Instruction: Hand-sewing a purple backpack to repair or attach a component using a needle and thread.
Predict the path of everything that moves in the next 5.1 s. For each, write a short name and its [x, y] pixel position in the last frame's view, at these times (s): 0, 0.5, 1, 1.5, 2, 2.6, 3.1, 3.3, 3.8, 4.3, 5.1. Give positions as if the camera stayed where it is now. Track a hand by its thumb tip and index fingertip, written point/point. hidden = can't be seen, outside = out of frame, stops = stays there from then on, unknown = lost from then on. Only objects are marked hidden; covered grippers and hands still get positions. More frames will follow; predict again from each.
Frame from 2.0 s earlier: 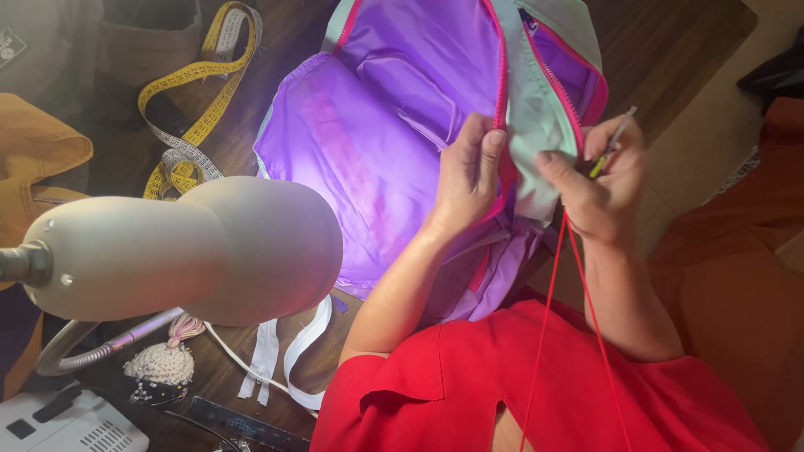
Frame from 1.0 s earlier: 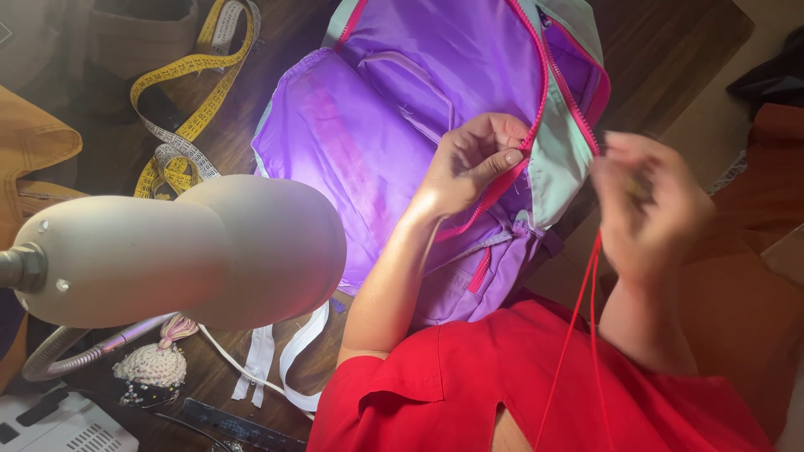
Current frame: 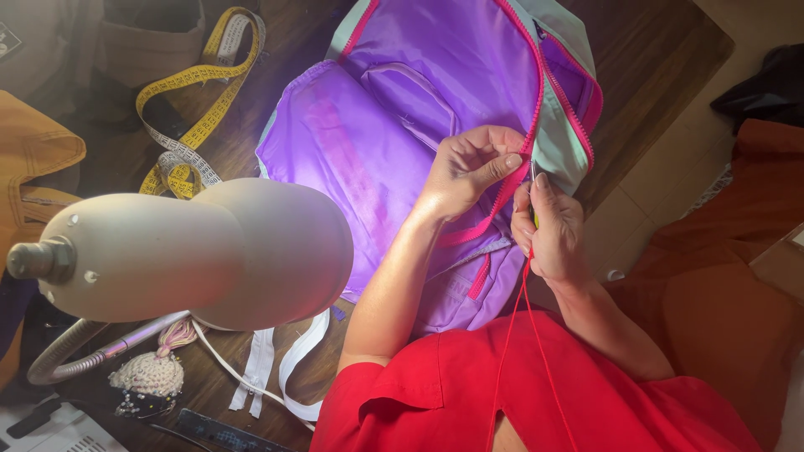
yellow thread snips on a red cord: [535, 201] [538, 201] [538, 184] [571, 193] [566, 189] [637, 203] [547, 193] [545, 192] [537, 190] [540, 193] [540, 196]
left hand: [527, 161]/[528, 142] [524, 162]/[528, 145] [531, 162]/[534, 146] [526, 160]/[530, 149] [513, 154]/[503, 165] [530, 158]/[519, 170] [530, 159]/[530, 152] stops
right hand: [543, 176]/[515, 208] [544, 174]/[522, 208] [536, 174]/[521, 205] [565, 188]/[549, 232] [520, 171]/[529, 177] [622, 164]/[632, 163] [560, 187]/[528, 183] [545, 191]/[519, 194] [541, 171]/[511, 206] [549, 170]/[518, 224] [555, 180]/[521, 201]

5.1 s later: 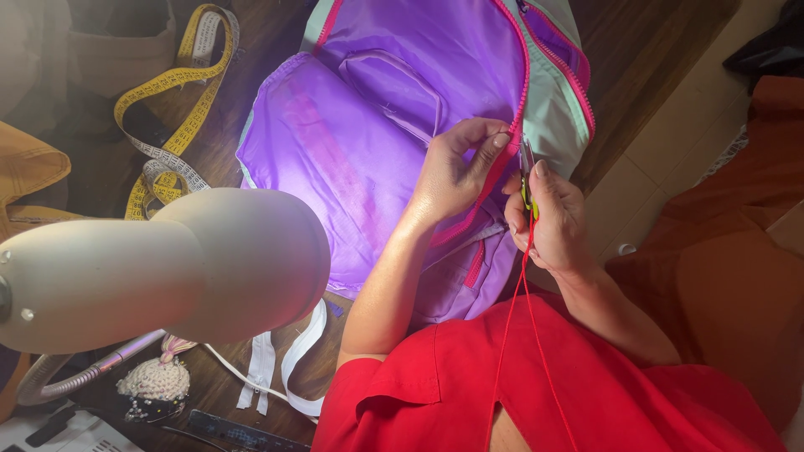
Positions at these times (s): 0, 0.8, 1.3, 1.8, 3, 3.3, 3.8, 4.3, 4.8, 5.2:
yellow thread snips on a red cord: [528, 183] [526, 170] [531, 178] [524, 181] [566, 174] [588, 203] [530, 246] [516, 202] [511, 181] [515, 193]
left hand: [506, 134]/[513, 136] [506, 136]/[511, 138] [506, 138]/[515, 137] [504, 140]/[511, 137] [483, 134]/[474, 147] [485, 130]/[476, 155] [482, 125]/[486, 148] [487, 125]/[496, 142] stops
right hand: [542, 166]/[509, 190] [527, 155]/[514, 187] [533, 153]/[513, 186] [526, 161]/[507, 191] [524, 162]/[576, 126] [579, 145]/[609, 118] [507, 255]/[489, 282] [516, 182]/[490, 199] stops

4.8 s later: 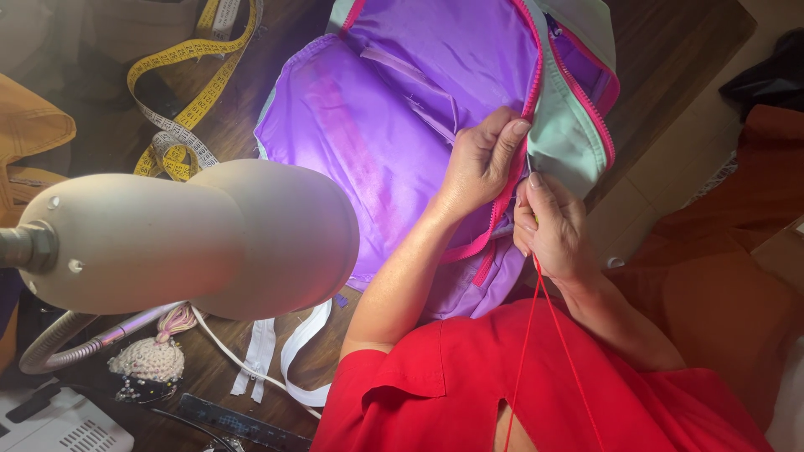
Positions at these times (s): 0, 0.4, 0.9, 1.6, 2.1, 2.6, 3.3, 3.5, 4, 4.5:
purple and mint backpack with pink zippers: [436, 128] [436, 128] [435, 131] [436, 132] [446, 135] [454, 130] [445, 132] stops
yellow thread snips on a red cord: [533, 183] [537, 195] [536, 190] [532, 253] [528, 299] stops
left hand: [522, 125]/[527, 140] [523, 124]/[527, 140] [524, 125]/[522, 145] [515, 126]/[517, 129] [503, 130]/[498, 129] [466, 111]/[470, 133] [450, 95]/[457, 128] [523, 111]/[502, 127] [536, 133]/[522, 151] [521, 117]/[526, 112]
right hand: [537, 179]/[516, 202] [539, 180]/[518, 202] [537, 175]/[521, 202] [509, 266]/[517, 253] [533, 133]/[529, 126] [518, 182]/[525, 178] [513, 187]/[522, 177] [533, 132]/[531, 125] [605, 95]/[607, 92] [573, 189]/[576, 189]

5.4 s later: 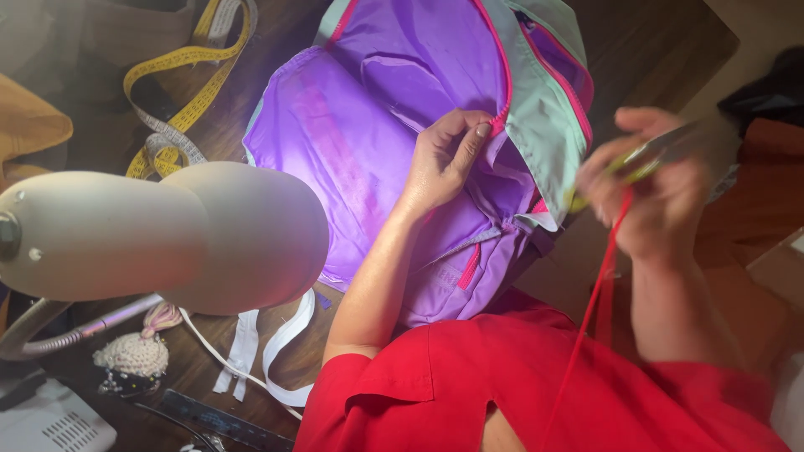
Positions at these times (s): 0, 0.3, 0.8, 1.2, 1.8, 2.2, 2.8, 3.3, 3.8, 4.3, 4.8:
purple and mint backpack with pink zippers: [421, 138] [419, 129] [420, 131] [417, 133] [412, 132] [415, 133] [428, 154] [424, 148] stops
yellow thread snips on a red cord: [632, 163] [596, 84] [536, 218] [579, 216] [550, 232] [548, 257] [609, 212] [605, 197] [591, 203] [569, 213] [576, 189]
left hand: [483, 127]/[492, 127] [477, 123]/[487, 131] [478, 122]/[487, 127] [473, 120]/[479, 126] [478, 121]/[484, 125] [482, 120]/[487, 128] [578, 275]/[562, 286] [577, 306]/[585, 280] [565, 236]/[574, 232] [571, 251]/[570, 253] [557, 246]/[535, 219]
right hand: [593, 177]/[617, 125] [547, 72]/[562, 89] [546, 235]/[528, 215] [573, 207]/[567, 180] [556, 262]/[574, 245] [554, 251]/[545, 247] [613, 218]/[600, 198] [613, 198]/[586, 187] [594, 204]/[577, 198] [559, 203]/[558, 212] [560, 190]/[554, 193]

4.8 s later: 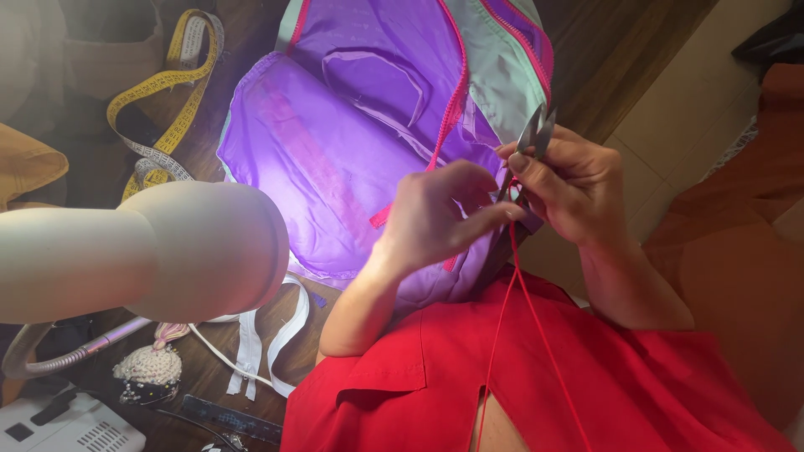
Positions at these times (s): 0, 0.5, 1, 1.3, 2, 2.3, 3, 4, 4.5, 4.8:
yellow thread snips on a red cord: [528, 153] [509, 170] [512, 167] [514, 159] [505, 123] [499, 116] [490, 168] [502, 165] [494, 160] [503, 158]
left hand: [515, 212]/[493, 188] [488, 199]/[487, 197] [489, 199]/[489, 187] [481, 206]/[473, 205] [480, 156]/[486, 149] [478, 141]/[487, 137] [482, 191]/[501, 188] [478, 178]/[497, 201] [473, 164]/[500, 192] [478, 165]/[499, 198]
right hand: [512, 156]/[510, 160] [495, 164]/[491, 178] [515, 178]/[493, 165] [511, 165]/[502, 154] [509, 128]/[494, 123] [501, 113]/[499, 124] [504, 181]/[508, 174] [515, 187]/[521, 190] [537, 176]/[528, 175] [540, 177]/[535, 170]

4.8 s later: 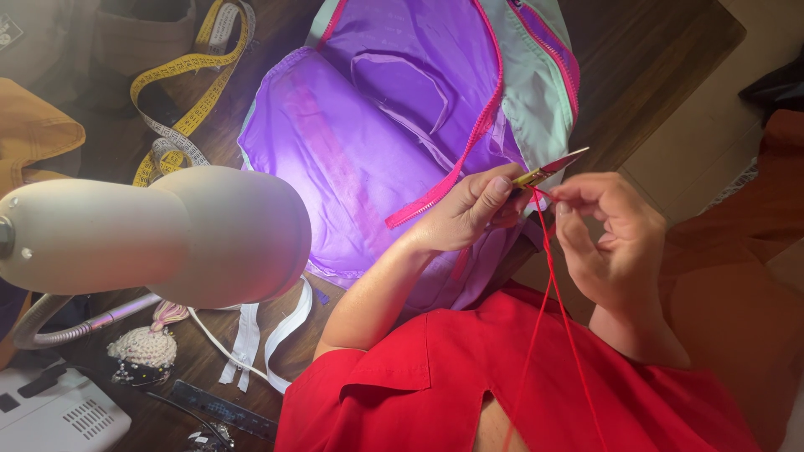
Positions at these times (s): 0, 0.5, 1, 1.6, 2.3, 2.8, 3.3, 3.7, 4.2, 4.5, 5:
yellow thread snips on a red cord: [533, 177] [534, 161] [530, 150] [529, 155] [537, 159] [537, 170] [540, 184] [543, 196] [544, 180] [550, 173] [548, 174]
left hand: [508, 182]/[524, 216] [503, 168]/[516, 216] [499, 160]/[513, 211] [491, 168]/[509, 188] [526, 200]/[514, 183] [522, 200]/[497, 194] [528, 202]/[496, 202] [527, 205]/[497, 208] [524, 210]/[497, 201] [530, 208]/[504, 198] [532, 213]/[505, 204]
right hand: [567, 199]/[563, 192] [533, 179]/[537, 179] [530, 175]/[530, 180] [528, 186]/[531, 193] [537, 177]/[538, 178] [542, 190]/[543, 193] [546, 187]/[549, 183] [550, 199]/[551, 192] [527, 189]/[540, 195] [548, 182]/[556, 195] [558, 182]/[565, 187]

